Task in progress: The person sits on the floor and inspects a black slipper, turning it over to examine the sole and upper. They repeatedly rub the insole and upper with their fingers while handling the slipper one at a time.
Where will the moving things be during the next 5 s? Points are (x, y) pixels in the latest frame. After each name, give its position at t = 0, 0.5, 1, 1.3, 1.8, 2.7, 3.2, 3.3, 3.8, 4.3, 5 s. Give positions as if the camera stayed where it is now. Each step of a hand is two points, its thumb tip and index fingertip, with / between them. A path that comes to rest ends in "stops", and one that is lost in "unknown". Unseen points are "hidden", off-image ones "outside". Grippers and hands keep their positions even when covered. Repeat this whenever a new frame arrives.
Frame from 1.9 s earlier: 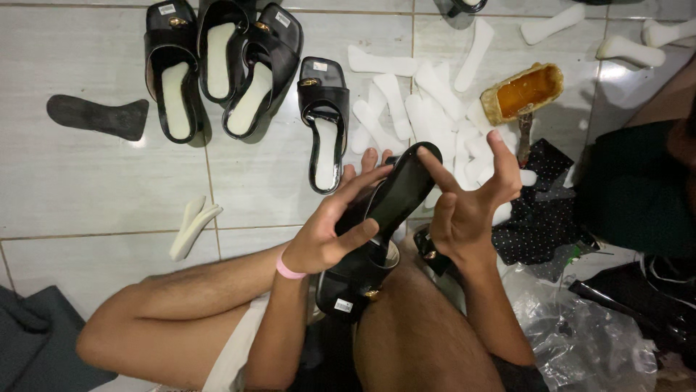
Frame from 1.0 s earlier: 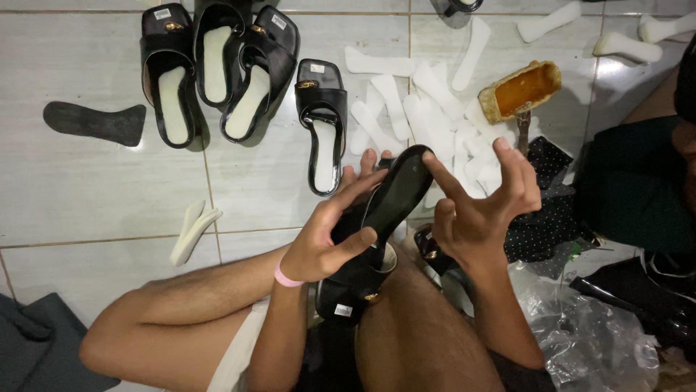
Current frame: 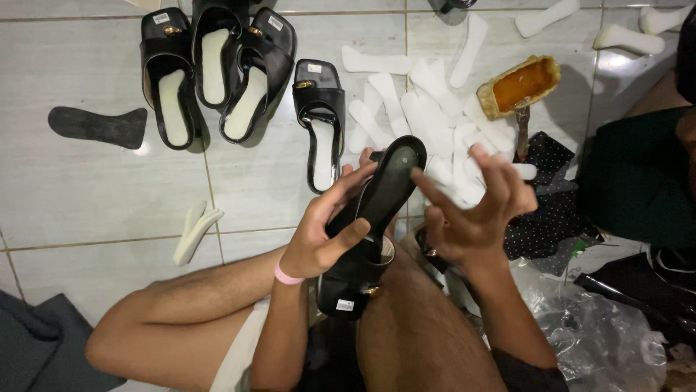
black slipper with gold buckle: (370, 230) (372, 229) (371, 229) (372, 230) (370, 229) (366, 228) (361, 236) (359, 233) (338, 187) (359, 179) (353, 177)
left hand: (369, 226)/(374, 168) (359, 214)/(374, 166) (363, 222)/(375, 168) (363, 224)/(377, 168) (362, 220)/(378, 168) (351, 208)/(374, 166) (331, 193)/(395, 180) (300, 156)/(387, 163) (267, 169)/(321, 134) (316, 151)/(385, 150) (299, 157)/(373, 142)
right hand: (427, 209)/(420, 175) (428, 185)/(413, 150) (433, 181)/(414, 147) (427, 178)/(405, 155) (424, 189)/(402, 162) (442, 192)/(422, 168) (509, 150)/(481, 101) (480, 149)/(434, 121) (486, 187)/(447, 165) (533, 71)/(519, 79) (593, 100)/(571, 101)

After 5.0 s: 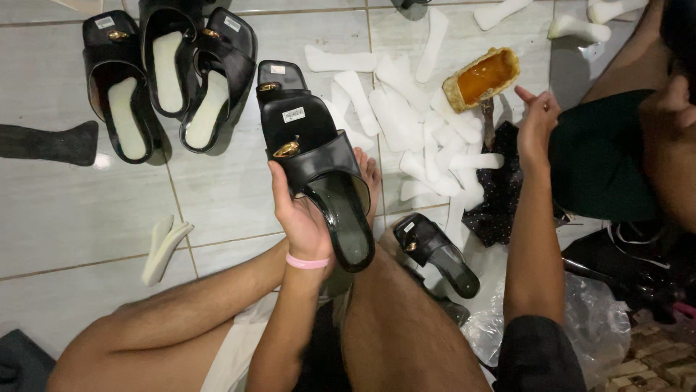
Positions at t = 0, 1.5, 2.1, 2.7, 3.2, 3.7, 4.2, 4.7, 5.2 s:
black slipper with gold buckle: (323, 179) (305, 182) (302, 177) (285, 169) (282, 167) (281, 164) (266, 161) (284, 173) (282, 176)
left hand: (265, 162)/(341, 141) (254, 197)/(321, 150) (245, 192)/(330, 147) (230, 183)/(310, 143) (226, 179)/(301, 142) (224, 172)/(279, 136) (211, 176)/(258, 134) (233, 189)/(308, 146) (232, 190)/(309, 150)
right hand: (550, 87)/(530, 89) (356, 196)/(342, 174) (352, 200)/(339, 180) (342, 198)/(323, 174) (343, 208)/(327, 185) (348, 214)/(330, 194) (357, 223)/(340, 209) (329, 194)/(319, 173) (335, 215)/(326, 191)

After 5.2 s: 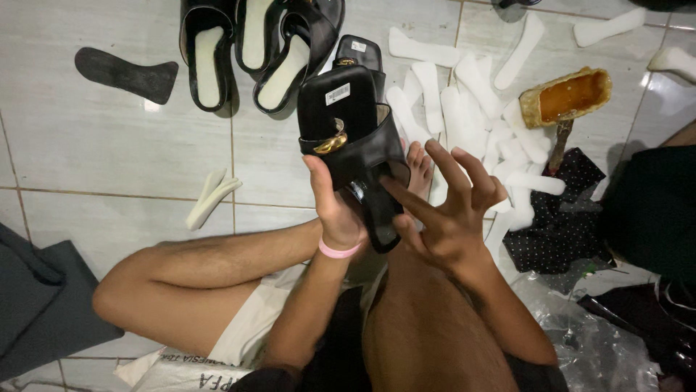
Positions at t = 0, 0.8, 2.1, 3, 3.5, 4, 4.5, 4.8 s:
black slipper with gold buckle: (352, 156) (355, 155) (355, 158) (388, 164) stops
left hand: (303, 159)/(383, 135) (305, 156)/(382, 130) (305, 158)/(369, 130) (329, 147)/(380, 129) (325, 147)/(375, 129) (333, 148)/(396, 134) stops
right hand: (397, 206)/(391, 180) (408, 204)/(396, 182) (402, 196)/(390, 174) (609, 84)/(593, 92) (626, 121)/(603, 111) (554, 228)/(552, 170) (413, 201)/(394, 176) (409, 202)/(392, 179)

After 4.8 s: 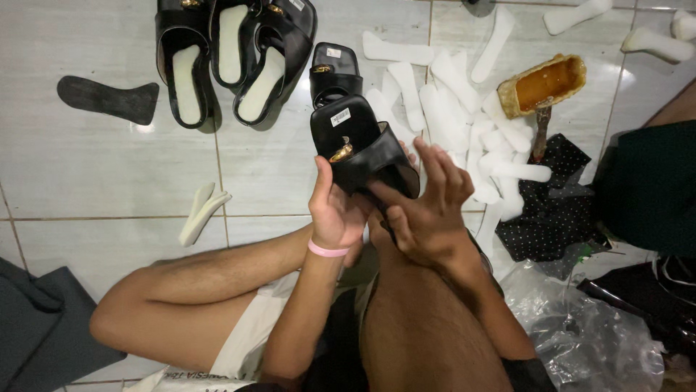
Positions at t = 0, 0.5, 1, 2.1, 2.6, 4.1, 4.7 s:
right hand: (392, 202)/(375, 180) (387, 202)/(374, 182) (393, 192)/(386, 177) (392, 196)/(380, 181) (392, 203)/(375, 185) (390, 205)/(372, 178) (408, 214)/(390, 196)

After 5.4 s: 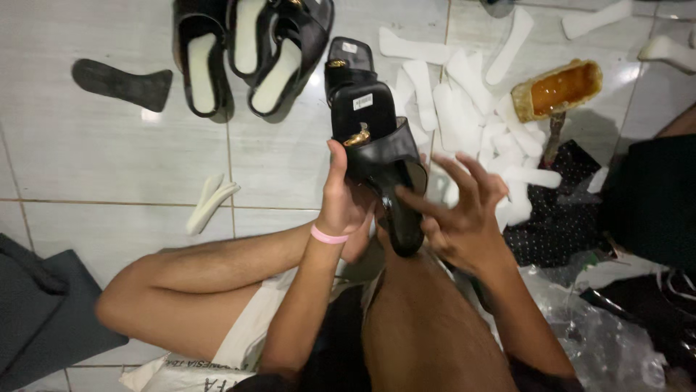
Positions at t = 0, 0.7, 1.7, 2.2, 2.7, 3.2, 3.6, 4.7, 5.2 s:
black slipper with gold buckle: (381, 166) (386, 163) (399, 161) (393, 160) (378, 138) (371, 131) (340, 113) (324, 114) (330, 125)
left hand: (328, 141)/(390, 129) (335, 140)/(390, 129) (375, 171)/(419, 178) (369, 165)/(425, 181) (331, 160)/(412, 151) (324, 170)/(391, 138) (297, 153)/(390, 143) (298, 180)/(325, 128) (324, 193)/(315, 149)
right hand: (421, 215)/(404, 193) (419, 216)/(402, 189) (590, 73)/(562, 89) (668, 85)/(601, 79) (659, 214)/(628, 137) (419, 199)/(397, 174) (414, 243)/(394, 204) (387, 206)/(373, 172) (369, 163)/(349, 139)

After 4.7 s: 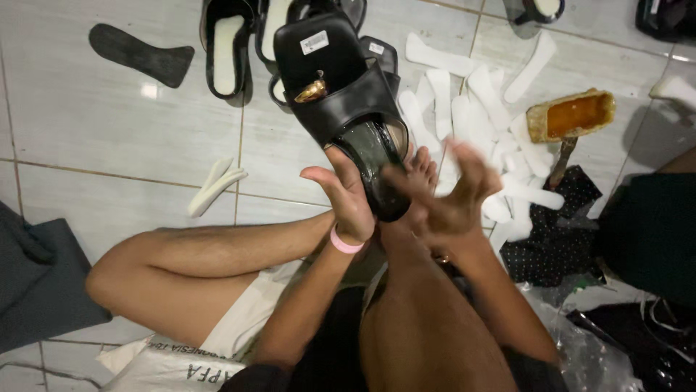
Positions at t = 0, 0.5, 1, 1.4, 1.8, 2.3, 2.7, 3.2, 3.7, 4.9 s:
black slipper with gold buckle: (346, 112) (351, 124) (334, 151) (307, 165) (274, 170) stops
black slipper with gold buckle: (487, 280) (487, 280) (487, 280) (487, 280) (464, 273) (501, 247) (450, 125) (452, 161) stops
left hand: (311, 174)/(343, 126) (336, 190)/(331, 145) (301, 192)/(333, 150) (275, 182)/(324, 169) (244, 174)/(275, 167) (326, 203)/(309, 179) (428, 170)/(412, 132) (431, 205)/(419, 167) (424, 205)/(410, 159) (382, 194)/(424, 161)
right hand: (400, 211)/(388, 176) (389, 166)/(370, 140) (368, 210)/(359, 177) (481, 195)/(480, 173) (468, 283)/(504, 246) (508, 254)/(551, 229) (489, 184)/(506, 145) (577, 126)/(577, 115) (565, 109)/(571, 111) (657, 267)/(594, 211)

